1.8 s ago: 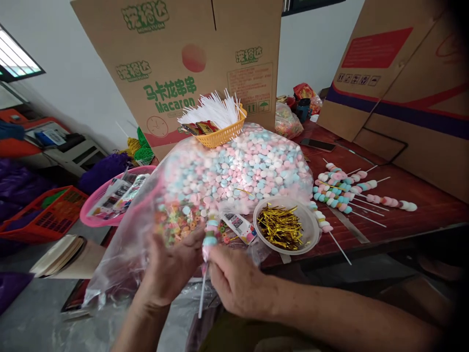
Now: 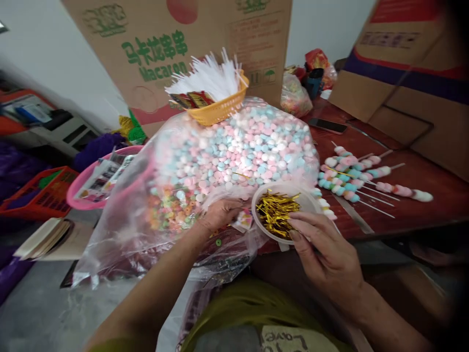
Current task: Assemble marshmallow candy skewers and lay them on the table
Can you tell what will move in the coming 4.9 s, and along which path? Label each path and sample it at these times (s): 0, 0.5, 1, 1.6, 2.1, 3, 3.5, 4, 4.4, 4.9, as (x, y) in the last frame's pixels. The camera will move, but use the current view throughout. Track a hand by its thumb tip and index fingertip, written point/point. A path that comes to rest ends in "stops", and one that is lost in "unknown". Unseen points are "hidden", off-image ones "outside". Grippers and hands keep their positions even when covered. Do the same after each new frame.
pastel marshmallow skewer: (324, 206) (324, 206) (324, 206) (324, 206) (346, 202) (316, 232) (284, 233) (274, 237) (273, 227) (279, 229)
clear printed candy wrapper: (238, 217) (239, 216) (239, 214) (266, 212) (259, 213) (273, 226) (262, 231) (261, 230) (261, 229) (253, 224)
left hand: (245, 209)/(250, 211) (239, 197)/(240, 198) (255, 206)/(247, 212) (264, 214)/(266, 221) (251, 217)/(265, 217) (267, 227)/(276, 224) (285, 254)/(274, 239) unknown
right hand: (301, 237)/(291, 223) (266, 201)/(260, 185) (262, 197)/(262, 201) (331, 207)/(335, 215) (393, 226)/(386, 218) (371, 242)/(349, 237) (327, 238)/(321, 245) (314, 239)/(302, 238) (310, 233)/(297, 234) (315, 239)/(317, 251)

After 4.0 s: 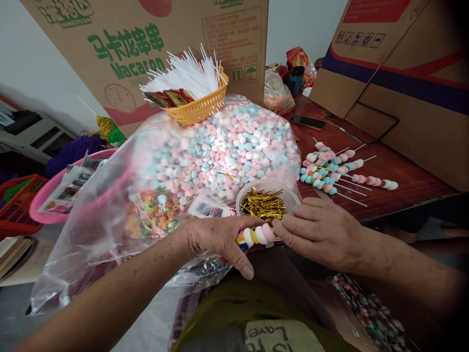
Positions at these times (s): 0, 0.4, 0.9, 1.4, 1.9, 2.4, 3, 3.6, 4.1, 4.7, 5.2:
pastel marshmallow skewer: (251, 237) (250, 226) (256, 228) (257, 227) (248, 237) (248, 238) (241, 237) (210, 265) (216, 308) (199, 279) (188, 261)
clear printed candy wrapper: (240, 230) (240, 229) (231, 225) (231, 227) (240, 236) (248, 238) (241, 237) (210, 265) (216, 307) (199, 280) (187, 261)
right hand: (287, 235)/(277, 235) (285, 229)/(273, 231) (289, 234)/(292, 246) (298, 231)/(285, 232) (280, 237)/(274, 243) (271, 237)/(265, 242) (259, 232)/(258, 239) (245, 227)/(242, 220) (233, 252)/(237, 262) (239, 292)/(244, 306) (212, 179)/(217, 175)

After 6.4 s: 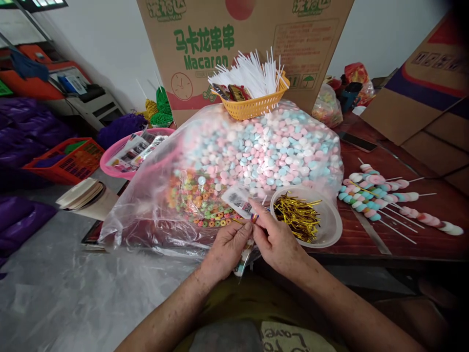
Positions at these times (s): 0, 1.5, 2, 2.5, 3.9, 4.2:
pastel marshmallow skewer: (244, 256) (231, 208) hidden hidden hidden hidden
clear printed candy wrapper: (244, 256) (231, 205) hidden hidden hidden hidden
clear printed candy wrapper: (239, 200) (239, 200) (239, 200) (251, 206) (261, 185) (303, 192)
gold twist tie: (250, 221) (229, 236) hidden hidden hidden hidden
left hand: (252, 223)/(256, 237) (234, 236)/(242, 238) (272, 253)/(261, 250) (252, 218)/(254, 218) (262, 193)/(260, 185) (294, 201)/(284, 210)
right hand: (254, 225)/(248, 200) (228, 235)/(238, 249) unknown

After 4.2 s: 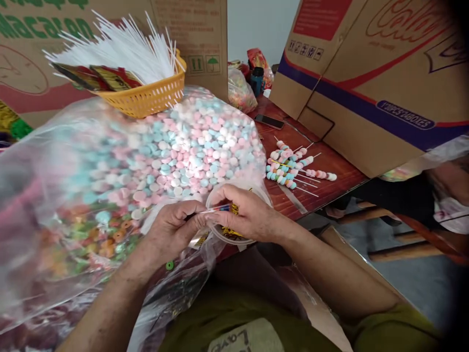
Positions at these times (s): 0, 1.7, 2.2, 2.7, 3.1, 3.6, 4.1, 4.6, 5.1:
pastel marshmallow skewer: (281, 179) (223, 232) (219, 255) (213, 246) (195, 262) (179, 283) (184, 302) (203, 240) (189, 258)
clear printed candy wrapper: (205, 217) (179, 267) (166, 309) (191, 269) (151, 307) (114, 348) outside (179, 262) (164, 283)
left hand: (212, 218)/(208, 229) (208, 268)/(194, 253) (204, 326)/(203, 300) (216, 270)/(214, 260) (165, 317)/(184, 290) (171, 279)/(178, 289) (190, 293)/(187, 311) (194, 281)/(198, 281) (189, 255)/(188, 256)
right hand: (211, 215)/(217, 213) (250, 231)/(249, 239) (242, 256)/(230, 261) (222, 251)/(224, 257) (213, 250)/(219, 253) (189, 253)/(194, 250) (178, 293)/(165, 292) (210, 275)/(212, 286) (226, 219)/(232, 225)

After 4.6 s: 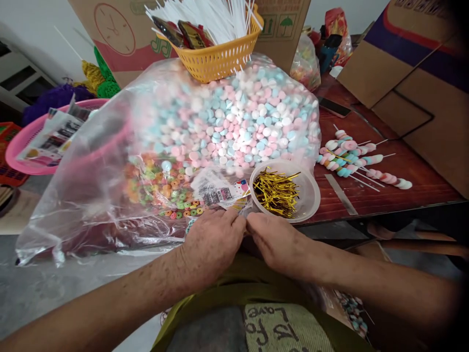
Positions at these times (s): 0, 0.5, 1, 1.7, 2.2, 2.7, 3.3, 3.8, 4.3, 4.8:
pastel marshmallow skewer: (239, 207) (225, 219) (226, 234) (219, 237) (215, 248) (209, 242) (205, 249) (176, 199) (197, 223) (171, 183)
clear printed candy wrapper: (239, 207) (225, 219) (226, 234) (219, 237) (215, 248) (209, 242) (205, 249) (176, 199) (197, 223) (171, 183)
gold twist tie: hidden (266, 190) (233, 206) (225, 212) (219, 224) hidden hidden (191, 240) hidden hidden
left hand: (237, 232)/(240, 234) (237, 210)/(235, 211) (237, 207)/(237, 208) (223, 212)/(225, 227) (222, 232)/(227, 207) (221, 202)/(221, 210) (105, 212)/(178, 234) (107, 219)/(200, 231) (195, 229)/(216, 240) (214, 217)/(214, 236)
right hand: (252, 232)/(253, 241) (269, 193)/(274, 200) (252, 215)/(254, 223) (226, 217)/(233, 219) (220, 233)/(224, 241) (225, 215)/(225, 225) (198, 233)/(202, 248) (194, 250)/(202, 264) (201, 239)/(215, 252) (220, 237)/(225, 234)

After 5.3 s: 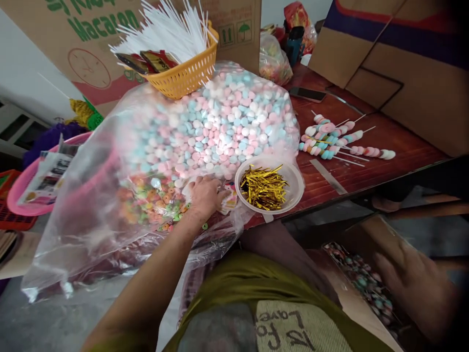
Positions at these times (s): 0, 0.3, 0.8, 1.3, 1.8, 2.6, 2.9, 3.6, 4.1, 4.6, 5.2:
clear printed candy wrapper: (218, 194) (209, 194) (209, 186) (251, 186) (236, 177) (237, 160) (218, 169) (236, 198) (258, 196) (229, 190) (228, 205)
pastel marshmallow skewer: (316, 150) (316, 150) (316, 150) (316, 150) (316, 150) (316, 150) (316, 150) (316, 150) (316, 150) (316, 152) (279, 193)
clear plastic bowl of gold twist ties: (269, 184) (269, 184) (269, 184) (269, 184) (298, 204) (257, 188) (251, 190) (252, 186) stops
left hand: (227, 192)/(220, 191) (199, 188)/(205, 185) (216, 185)/(216, 187) (259, 194)/(256, 198) (239, 181)/(239, 185) (237, 164)/(241, 168) (217, 177)/(219, 184) (243, 202)/(234, 200) (254, 201)/(254, 203) (217, 199)/(227, 198) (218, 208)/(223, 201)
right hand: (373, 253)/(375, 244) (260, 192)/(251, 177) (224, 173)/(226, 172) (261, 181)/(277, 197) (327, 140)/(320, 149) (285, 176)/(280, 164) (280, 165)/(275, 166) (249, 191)/(267, 203) (279, 179)/(288, 195) (331, 160)/(332, 167) (331, 181)/(308, 181)

